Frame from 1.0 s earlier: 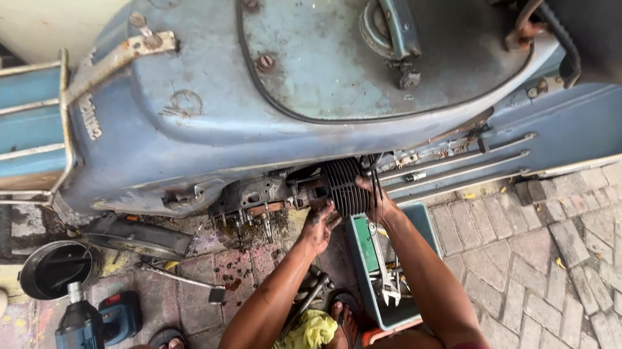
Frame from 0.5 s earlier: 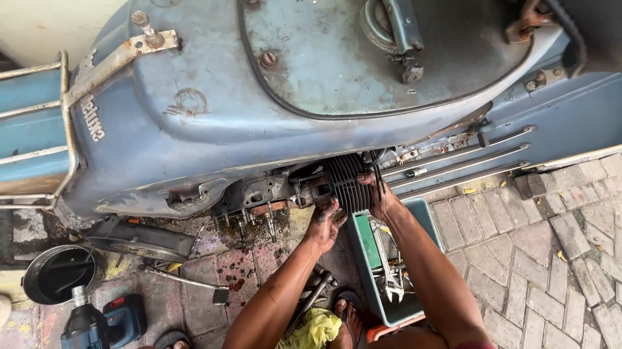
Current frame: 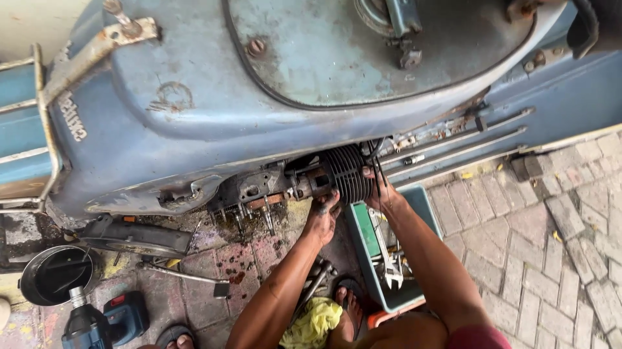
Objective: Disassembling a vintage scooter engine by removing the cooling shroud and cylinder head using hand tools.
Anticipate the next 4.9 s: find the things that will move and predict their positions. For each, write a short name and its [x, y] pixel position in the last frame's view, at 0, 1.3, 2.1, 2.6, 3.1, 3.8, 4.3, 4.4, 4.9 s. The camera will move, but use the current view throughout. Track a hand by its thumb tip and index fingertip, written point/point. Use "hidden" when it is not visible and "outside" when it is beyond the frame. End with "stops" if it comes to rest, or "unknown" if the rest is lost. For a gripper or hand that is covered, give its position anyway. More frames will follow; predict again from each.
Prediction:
left hand: [338, 193]/[332, 191] [310, 195]/[310, 194] [330, 201]/[329, 200] [326, 196]/[318, 187] [316, 197]/[316, 193] [315, 187]/[321, 193] [320, 189]/[323, 183] [321, 189]/[325, 183] [325, 183]/[330, 189]
right hand: [360, 175]/[353, 174] [335, 190]/[354, 174] [332, 190]/[354, 167] [352, 181]/[358, 166] [347, 164]/[343, 161] [358, 169]/[358, 154] [358, 165]/[352, 165] stops

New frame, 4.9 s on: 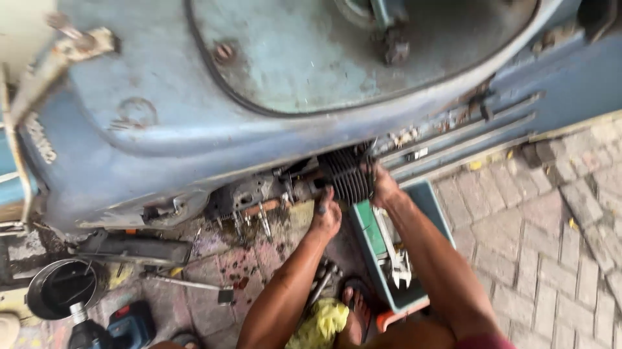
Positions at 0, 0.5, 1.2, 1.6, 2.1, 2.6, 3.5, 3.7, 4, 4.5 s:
black finned engine cylinder: [346, 174] [348, 174] [344, 166] [349, 174] [351, 174] [351, 171] [351, 166] [349, 170] [350, 164] [351, 157]
left hand: [328, 178]/[334, 184] [330, 183]/[334, 187] [322, 196]/[322, 188] [303, 238]/[296, 235] [244, 211]/[272, 223] [250, 228]/[261, 226] [331, 226]/[324, 219] [312, 204]/[304, 175] [313, 200]/[306, 165] [319, 203]/[312, 162]
right hand: [359, 157]/[355, 158] [358, 161]/[356, 164] [348, 196]/[365, 170] [337, 214]/[376, 175] [340, 208]/[381, 175] [341, 207]/[372, 172] [348, 203]/[369, 173] [348, 204]/[371, 173] [346, 202]/[369, 169] [352, 207]/[372, 177]

